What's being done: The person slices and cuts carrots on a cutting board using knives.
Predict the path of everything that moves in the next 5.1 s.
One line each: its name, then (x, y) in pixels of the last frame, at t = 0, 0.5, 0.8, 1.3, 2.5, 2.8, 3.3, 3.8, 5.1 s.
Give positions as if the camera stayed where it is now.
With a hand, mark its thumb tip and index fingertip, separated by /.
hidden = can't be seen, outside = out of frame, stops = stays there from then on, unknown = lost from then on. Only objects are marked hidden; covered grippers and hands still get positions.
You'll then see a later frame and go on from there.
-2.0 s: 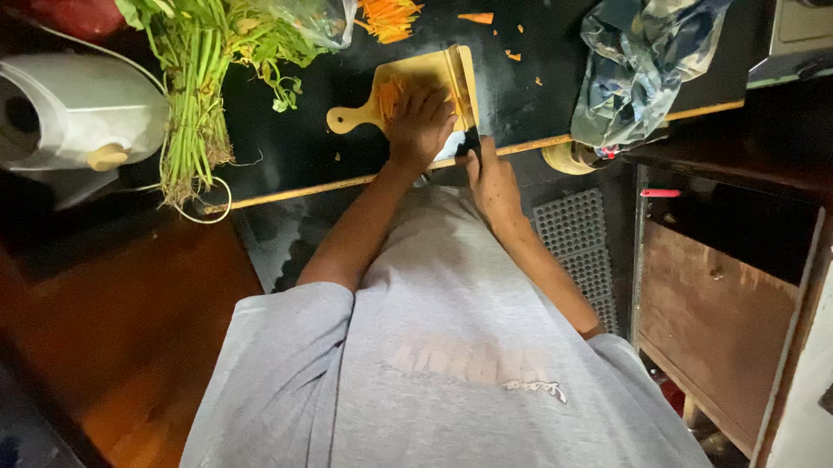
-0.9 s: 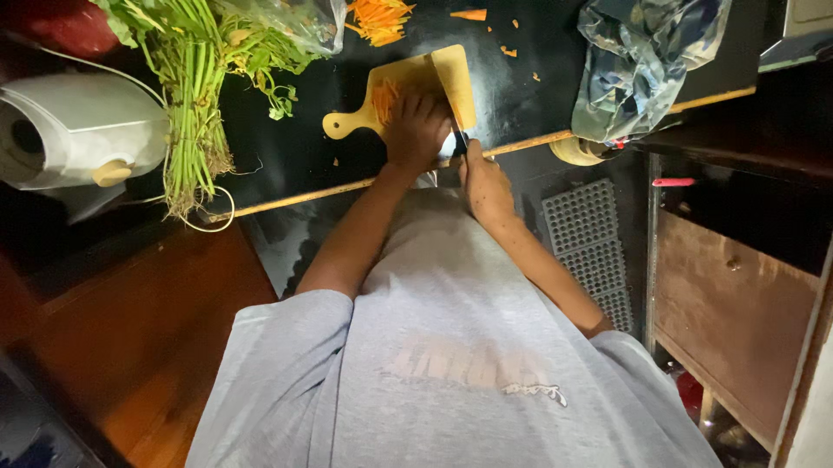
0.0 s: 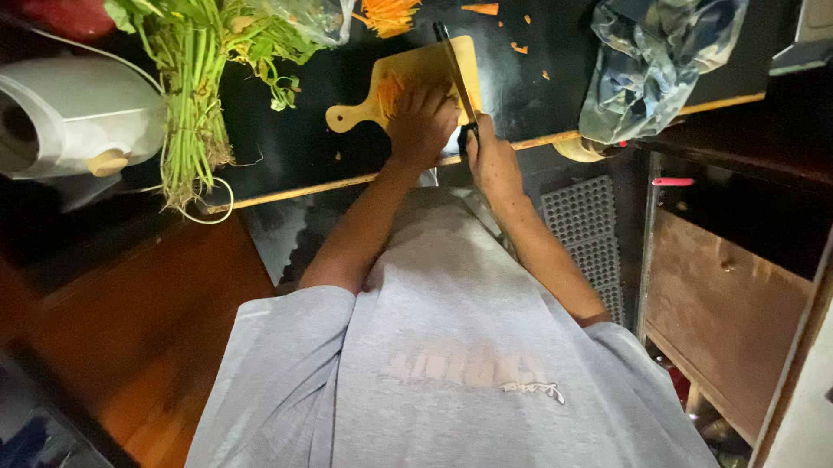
steel cleaver with black handle: (459, 82) (466, 90) (465, 94) (465, 76) (471, 73) (477, 74) (467, 94) stops
left hand: (457, 114)/(450, 100) (457, 111)/(451, 97) (458, 110)/(451, 95) (454, 109)/(455, 84) (457, 108)/(455, 94) (455, 109)/(448, 96) (447, 98)/(442, 88) (454, 102)/(445, 81) (454, 103)/(446, 77)
right hand: (471, 136)/(480, 121) (472, 148)/(480, 133) (473, 149)/(481, 137) (470, 131)/(479, 117) (470, 129)/(478, 113) (478, 136)/(487, 127) (472, 151)/(481, 138) (467, 151)/(477, 137) (467, 148)/(474, 140)

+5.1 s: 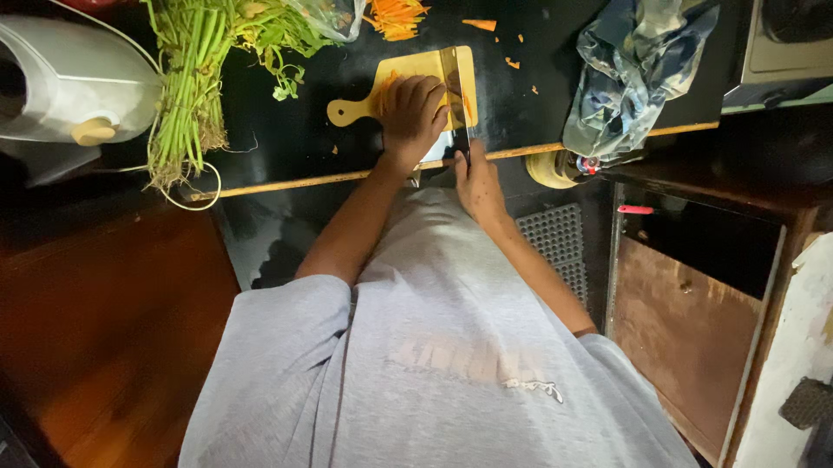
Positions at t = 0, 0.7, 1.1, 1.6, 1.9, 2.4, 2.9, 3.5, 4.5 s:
small bunch of carrot strips: (388, 88) (386, 95) (409, 95) (437, 95) (442, 95) (446, 99) (385, 98) stops
left hand: (446, 111)/(442, 85) (443, 99)/(439, 96) (439, 95)/(433, 97) (444, 112)/(447, 86) (446, 107)/(445, 78) (445, 107)/(442, 85) (451, 102)/(451, 77) (451, 106)/(445, 82) (445, 98)/(443, 81)

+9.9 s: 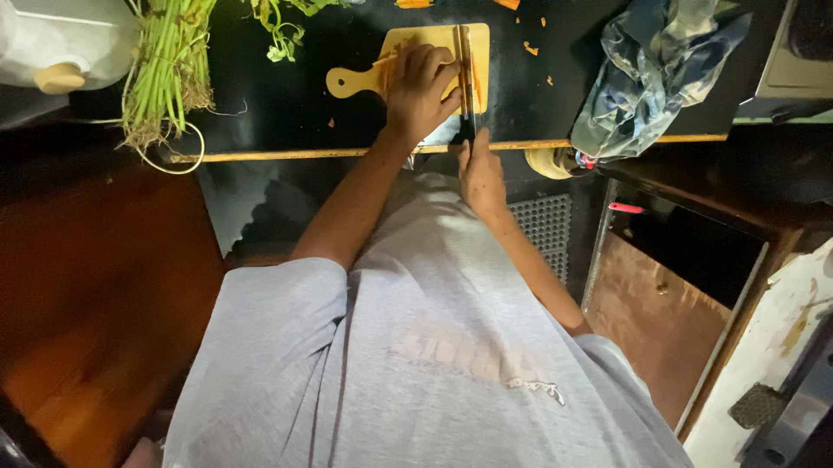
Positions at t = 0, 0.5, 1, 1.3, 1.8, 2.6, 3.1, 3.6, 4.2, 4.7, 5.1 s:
steel cleaver with black handle: (465, 79) (466, 80) (467, 80) (484, 79) (491, 82) (499, 78) (507, 76) (509, 86) (505, 83) (513, 80) (504, 77)
small bunch of carrot strips: (388, 68) (384, 70) (375, 74) (368, 79) (360, 88) (359, 87) (373, 82) (385, 79) (384, 80) (370, 79) (374, 75)
left hand: (460, 89)/(459, 64) (456, 90)/(454, 68) (458, 91)/(452, 67) (456, 91)/(453, 61) (455, 89)/(450, 63) (438, 62)/(429, 60) (453, 58)/(452, 32) (456, 59)/(457, 43) (453, 53)/(470, 28) (436, 57)/(437, 49) (440, 52)/(439, 49)
right hand: (464, 144)/(474, 139) (464, 141)/(474, 139) (464, 141)/(476, 137) (474, 140)/(485, 135) (478, 139)/(491, 132) (482, 140)/(484, 144) (488, 142)/(491, 146) (489, 149)/(496, 147) (487, 146)/(495, 144) stops

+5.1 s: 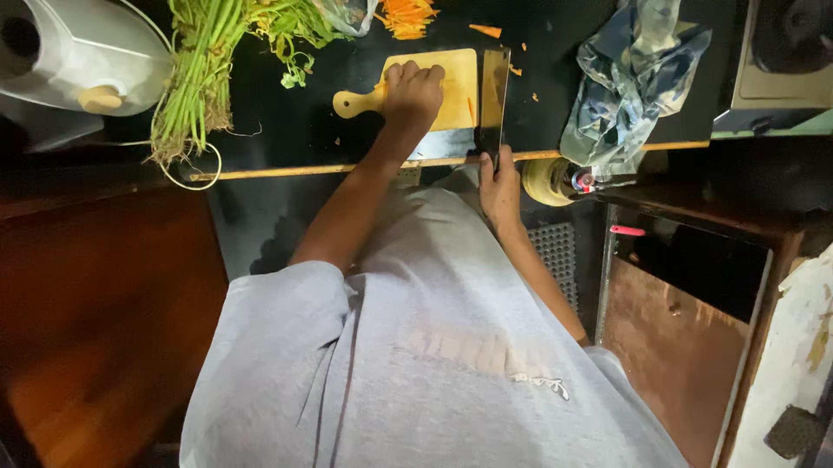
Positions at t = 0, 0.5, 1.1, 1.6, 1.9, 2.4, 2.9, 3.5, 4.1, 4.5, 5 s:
steel cleaver with black handle: (495, 97) (483, 102) (488, 104) (489, 102) (488, 100) (485, 99) (476, 99) (469, 100) (464, 98) stops
small bunch of carrot strips: (383, 88) (388, 86) (407, 92) (407, 92) (407, 92) (407, 92) (391, 96) (434, 87) stops
left hand: (436, 82)/(435, 79) (449, 97)/(443, 84) (421, 69)/(431, 53) (385, 99)/(379, 96) (382, 92)/(375, 83) (375, 99)/(371, 97) (386, 120)/(370, 103) (447, 115)/(445, 87) stops
right hand: (484, 155)/(490, 153) (476, 159)/(482, 160) (481, 159)/(489, 164) (484, 157)/(489, 153) (482, 159)/(493, 153) (480, 155)/(485, 156) (475, 155)/(480, 153) (466, 155)/(472, 150) stops

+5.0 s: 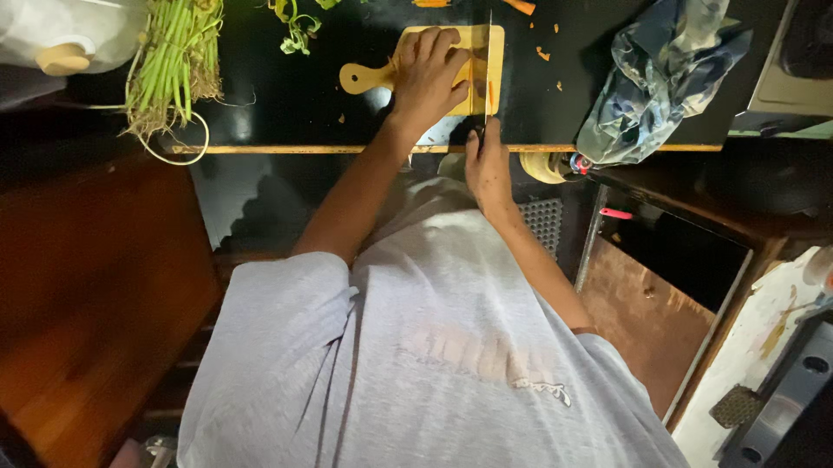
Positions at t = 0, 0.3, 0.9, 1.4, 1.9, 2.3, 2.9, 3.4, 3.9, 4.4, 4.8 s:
steel cleaver with black handle: (482, 70) (482, 72) (480, 71) (481, 72) (480, 71) (480, 71) (478, 71) (489, 64) (511, 70) (503, 71) (517, 69)
small bunch of carrot strips: (462, 72) (461, 74) (461, 71) (461, 71) (459, 70) (460, 71) (459, 71) (460, 74) (450, 72) (440, 70) (420, 61)
left hand: (467, 83)/(464, 52) (468, 84)/(465, 53) (465, 82)/(464, 55) (466, 82)/(465, 53) (465, 79)/(463, 52) (467, 81)/(463, 53) (467, 78)/(464, 54) (465, 81)/(464, 55) (453, 44)/(456, 35) (433, 55)/(444, 57) (397, 50)/(400, 20)
right hand: (473, 133)/(480, 130) (473, 133)/(481, 129) (471, 136)/(481, 129) (470, 137)/(481, 128) (469, 135)/(480, 125) (468, 135)/(478, 125) (469, 139)/(479, 124) (472, 122)/(492, 102) (498, 131)/(491, 124) (491, 134)/(483, 127) (501, 131)/(495, 125)

